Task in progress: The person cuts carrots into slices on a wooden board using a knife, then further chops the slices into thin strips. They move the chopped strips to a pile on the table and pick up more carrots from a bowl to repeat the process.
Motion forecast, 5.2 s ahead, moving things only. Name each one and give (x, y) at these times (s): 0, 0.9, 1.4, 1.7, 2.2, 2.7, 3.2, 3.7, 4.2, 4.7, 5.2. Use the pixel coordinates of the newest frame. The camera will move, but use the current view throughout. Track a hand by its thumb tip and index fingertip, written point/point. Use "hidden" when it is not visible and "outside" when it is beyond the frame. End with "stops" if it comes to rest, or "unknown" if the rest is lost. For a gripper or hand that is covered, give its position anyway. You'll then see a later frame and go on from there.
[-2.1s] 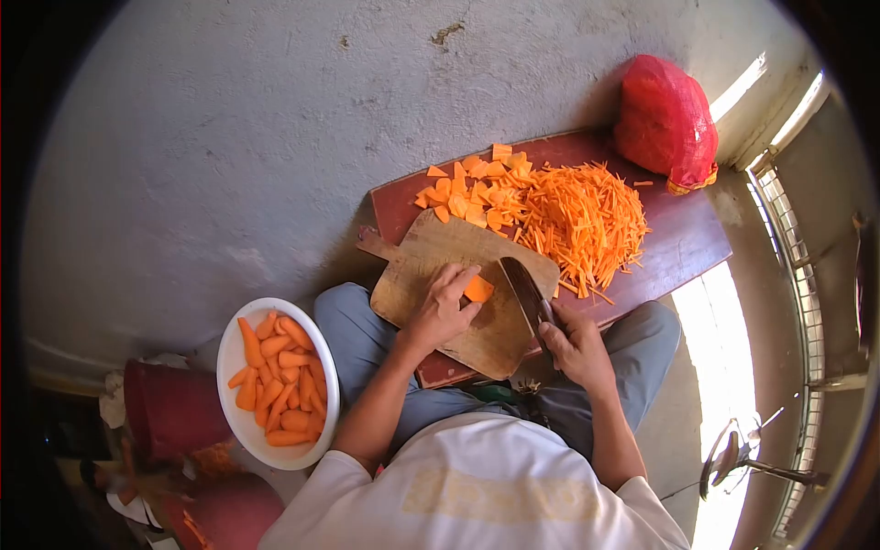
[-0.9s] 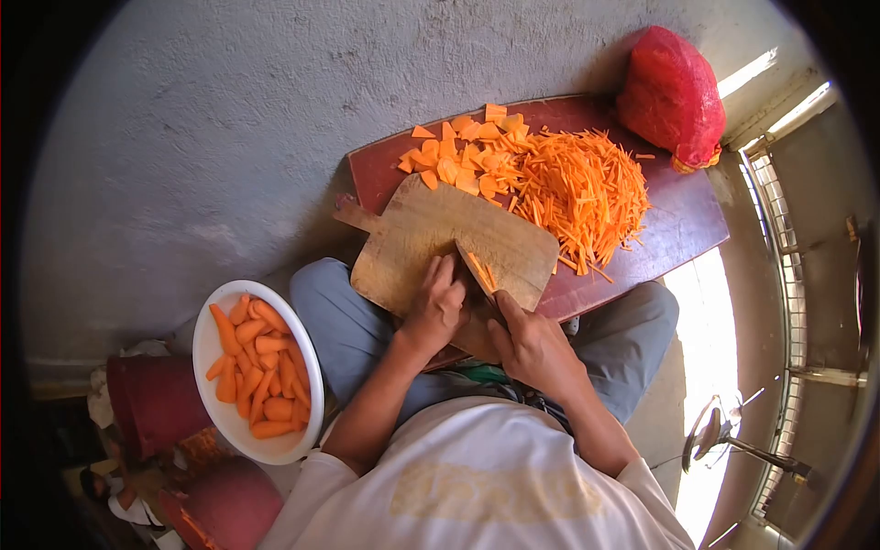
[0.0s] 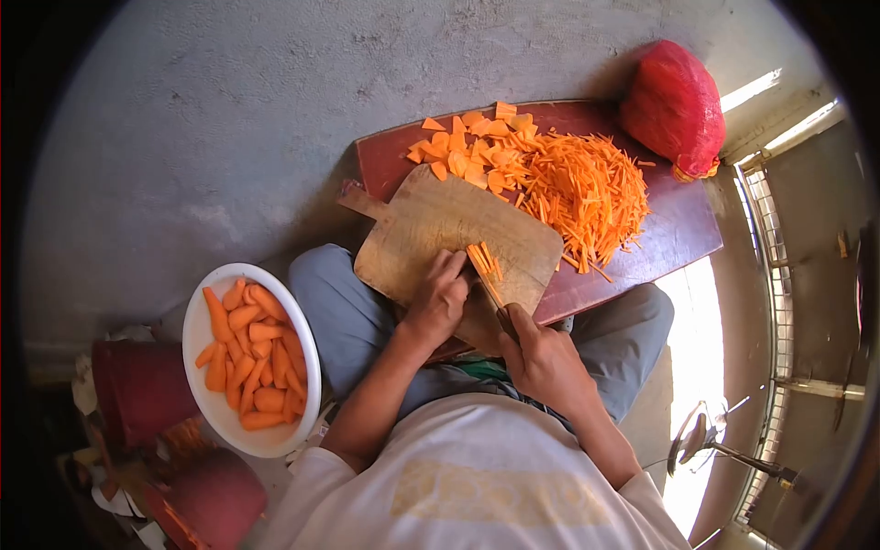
dark-bladed cleaver knife: (490, 289) (472, 272) (476, 287) (474, 280) (465, 274) (468, 270) (475, 279) (573, 211) (596, 204) stops
left hand: (468, 293)/(468, 282) (455, 288)/(459, 279) (459, 287)/(465, 280) (455, 283)/(464, 274) (453, 288)/(460, 275) (456, 284)/(462, 273) (430, 259)/(430, 256) (475, 264)/(476, 258) (544, 219)/(553, 206) (527, 182)/(526, 168) (501, 118)/(508, 103)
right hand: (504, 340)/(508, 315) (485, 316)/(491, 289) (491, 330)/(496, 305) (488, 324)/(492, 300) (483, 318)/(486, 295) (484, 309)/(488, 286) (499, 307)/(500, 292) (584, 230)/(575, 229) (606, 225)/(593, 220) (602, 225)/(589, 216) (598, 223)/(590, 227)

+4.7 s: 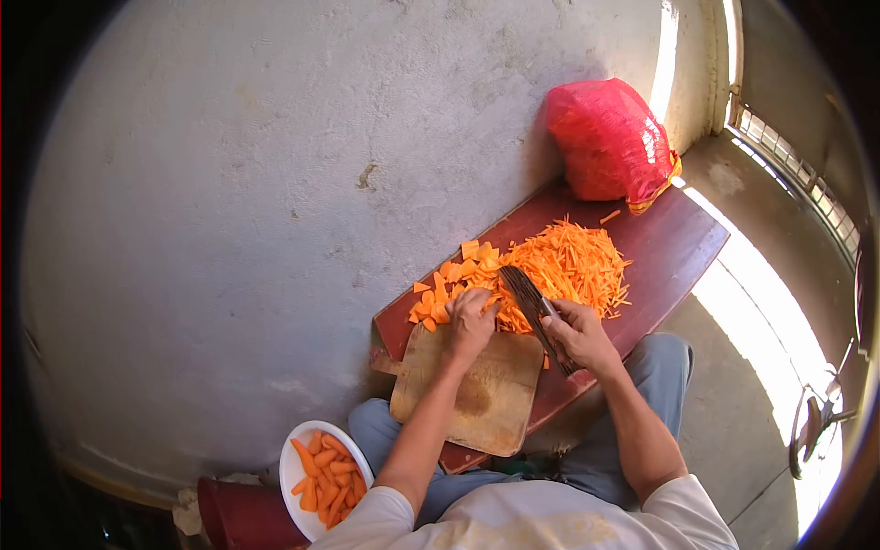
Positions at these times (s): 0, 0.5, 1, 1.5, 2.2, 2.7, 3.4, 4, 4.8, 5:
dark-bladed cleaver knife: (531, 304) (531, 302) (526, 304) (517, 322) (479, 370) (474, 391) (469, 391) (463, 393) (455, 384) (458, 392)
stack of carrot slices: hidden hidden (467, 252) (470, 355) (468, 373) (474, 387) (477, 387) (472, 384) stops
left hand: (495, 305)/(491, 294) (468, 256)/(470, 238) (472, 260)/(458, 244) (480, 358)/(465, 334) (466, 384)/(459, 373) (468, 405)/(471, 395) (469, 406)/(472, 393) (469, 406)/(475, 389) (467, 405)/(472, 392) (465, 406)/(468, 392)
right hand: (543, 319)/(535, 315) (541, 319)/(539, 324) (537, 325)/(537, 322) (529, 341)/(527, 337) (500, 392)/(495, 375) (496, 424)/(493, 395) (488, 432)/(488, 405) (481, 428)/(480, 403) (475, 420)/(474, 396) (475, 426)/(474, 403)

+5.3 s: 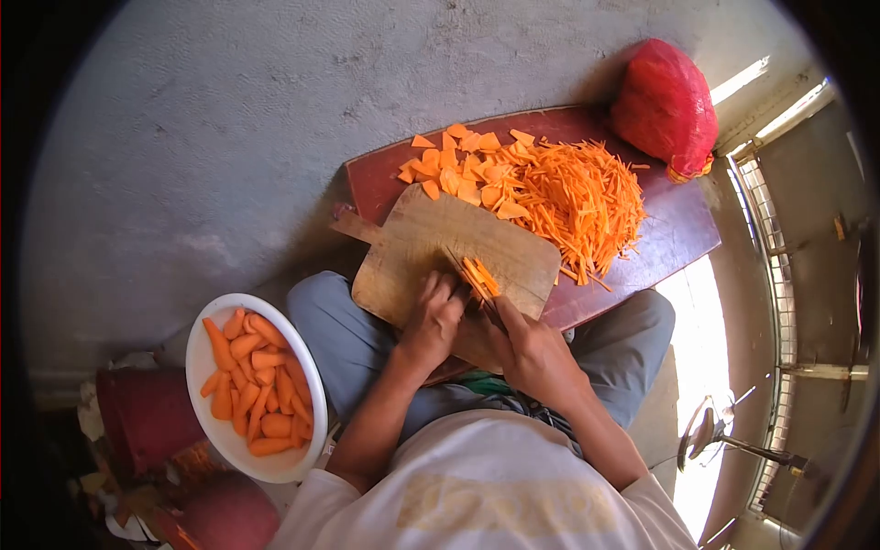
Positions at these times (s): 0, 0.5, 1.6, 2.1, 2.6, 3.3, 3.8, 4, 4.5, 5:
dark-bladed cleaver knife: (473, 283) (467, 285) (458, 280) (463, 290) (458, 282) (472, 293) (569, 206) (571, 189) (586, 223) (592, 219)
stack of carrot slices: (478, 279) (478, 280) (473, 275) (476, 278) (476, 271) (455, 301) hidden hidden hidden hidden
left hand: (463, 307)/(468, 291) (460, 307)/(463, 293) (459, 307)/(466, 290) (460, 308)/(465, 290) (460, 307)/(465, 293) (438, 285)/(439, 282) (454, 287)/(450, 290) (481, 273)/(475, 258) (564, 178)/(575, 151) (549, 155)/(553, 141)
right hand: (492, 334)/(494, 303) (487, 339)/(489, 308) (485, 329)/(485, 299) (482, 332)/(481, 303) (479, 314)/(477, 290) (498, 323)/(495, 299) (580, 233)/(577, 210) (582, 242)/(585, 208) (584, 265)/(581, 228) (593, 264)/(589, 227)

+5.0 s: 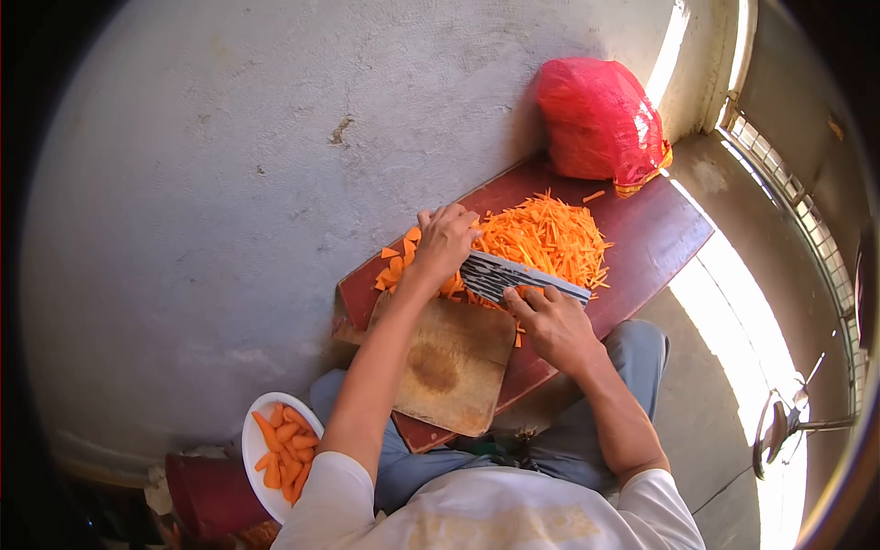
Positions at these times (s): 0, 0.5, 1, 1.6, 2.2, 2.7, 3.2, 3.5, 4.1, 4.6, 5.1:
dark-bladed cleaver knife: (513, 280) (506, 265) (502, 271) (499, 272) (471, 296) (446, 359) (447, 380) (440, 389) (429, 382) (418, 378) (419, 379)
small stack of carrot slices: hidden hidden hidden (417, 286) (434, 344) (428, 359) (425, 371) stops
left hand: (475, 233)/(475, 219) (434, 267)/(426, 239) (424, 262)/(436, 241) (421, 288)/(423, 267) (436, 346)/(442, 321) (424, 370)/(423, 359) (423, 382)/(425, 381) (427, 389)/(426, 390) (433, 397)/(428, 383) (429, 391)/(427, 372) (428, 389)/(426, 376)
right hand: (528, 321)/(511, 289) (529, 306)/(525, 278) (525, 308)/(523, 283) (526, 307)/(522, 283) (510, 329)/(501, 306) (478, 382)/(470, 356) (471, 417)/(470, 391) (468, 428)/(463, 397) (455, 423)/(450, 396) (443, 413)/(440, 390) (443, 410)/(442, 389)

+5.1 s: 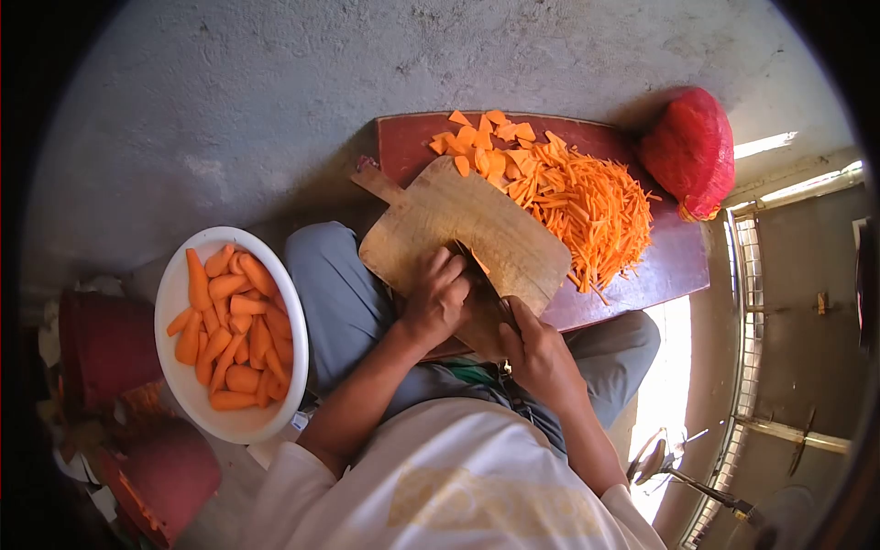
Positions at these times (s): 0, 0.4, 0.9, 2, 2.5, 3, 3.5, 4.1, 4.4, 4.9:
dark-bladed cleaver knife: (484, 282) (488, 296) (608, 241) (541, 278) (516, 291) (512, 306) (505, 283) (496, 282) (490, 285) (495, 291)
small stack of carrot slices: (482, 265) (485, 265) (600, 266) hidden hidden hidden hidden hidden hidden hidden
left hand: (469, 293)/(475, 279) (456, 272)/(459, 271) (496, 253)/(493, 249) (483, 294)/(492, 284) (475, 298)/(480, 283) (473, 304)/(491, 284) (474, 304)/(492, 281) (468, 300)/(490, 280) (463, 301)/(485, 282) (470, 300)/(479, 284)
right hand: (504, 331)/(507, 304) (514, 339)/(516, 314) (623, 265)/(611, 253) (560, 326)/(558, 300) (532, 341)/(535, 313) (528, 353)/(532, 322) (521, 333)/(526, 309) (515, 333)/(517, 308) stops

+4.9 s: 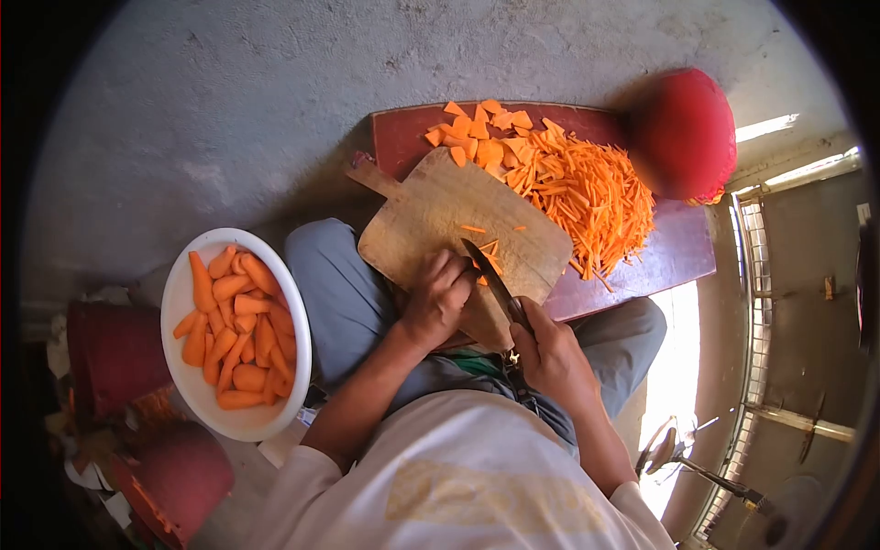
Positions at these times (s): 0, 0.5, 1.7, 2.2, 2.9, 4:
dark-bladed cleaver knife: (494, 280) (485, 273) (476, 284) (478, 280) (496, 272) (481, 282)
left hand: (470, 291)/(478, 274) (465, 289)/(478, 275) (449, 284)/(454, 274) (452, 280)/(458, 271) (462, 274)/(469, 262) (449, 256)/(448, 250)
right hand: (511, 328)/(514, 302) (506, 317)/(508, 293) (500, 333)/(502, 306) (502, 327)/(505, 297) (516, 326)/(519, 300) (505, 311)/(504, 286)

